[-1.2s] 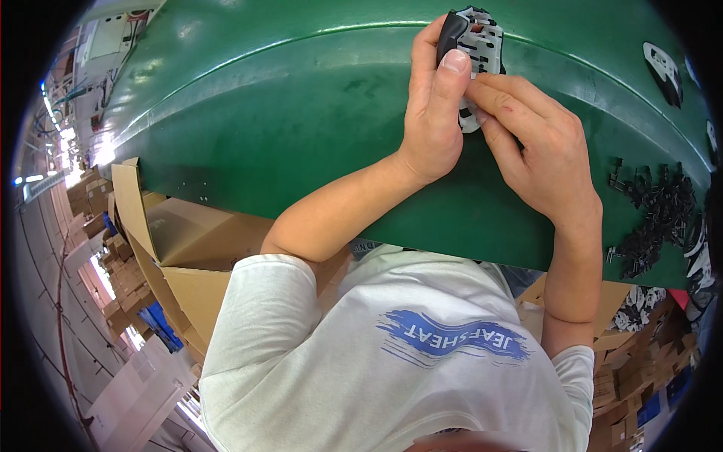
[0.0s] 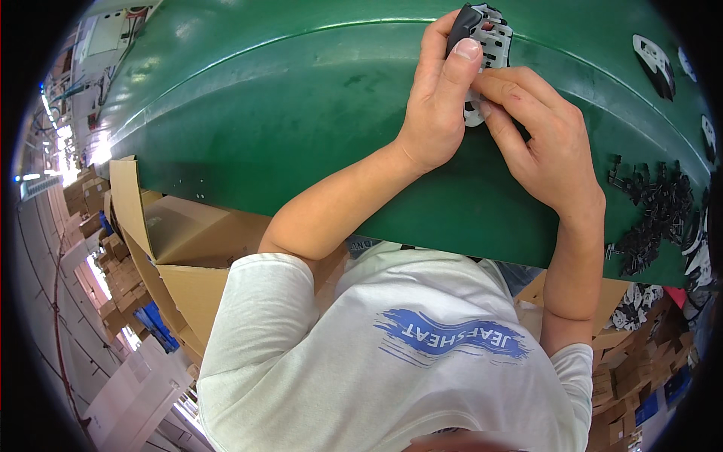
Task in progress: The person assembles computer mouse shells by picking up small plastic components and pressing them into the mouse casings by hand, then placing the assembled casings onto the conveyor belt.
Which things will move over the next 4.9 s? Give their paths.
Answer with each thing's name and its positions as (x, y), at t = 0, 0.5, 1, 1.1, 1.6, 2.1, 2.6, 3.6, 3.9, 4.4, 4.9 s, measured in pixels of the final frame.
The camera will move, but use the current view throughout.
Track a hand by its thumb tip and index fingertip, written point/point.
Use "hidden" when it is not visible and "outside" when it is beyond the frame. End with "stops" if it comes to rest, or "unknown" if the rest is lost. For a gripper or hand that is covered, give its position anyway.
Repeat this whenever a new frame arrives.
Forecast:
left hand: (455, 47)/(468, 22) (455, 45)/(469, 24) (453, 44)/(467, 22) (452, 44)/(467, 23) (422, 39)/(453, 18) (423, 33)/(471, 27) (446, 51)/(459, 23) (470, 54)/(468, 17) (473, 49)/(474, 17) (473, 51)/(478, 21) (462, 51)/(470, 20)

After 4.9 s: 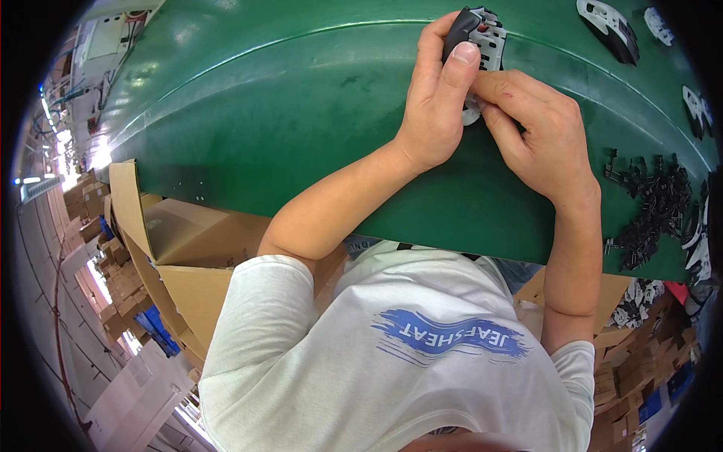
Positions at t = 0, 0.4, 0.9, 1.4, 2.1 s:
black and white mouse shell: (476, 63) (477, 64) (477, 65) (467, 59) (367, 123)
left hand: (454, 49)/(462, 19) (456, 49)/(466, 24) (456, 50)/(462, 21) (432, 24)/(465, 18) (279, 112)/(348, 55)
right hand: (491, 100)/(471, 85) (489, 101)/(472, 85) (490, 101)/(473, 87) (505, 92)/(486, 73) (469, 125)/(449, 115)

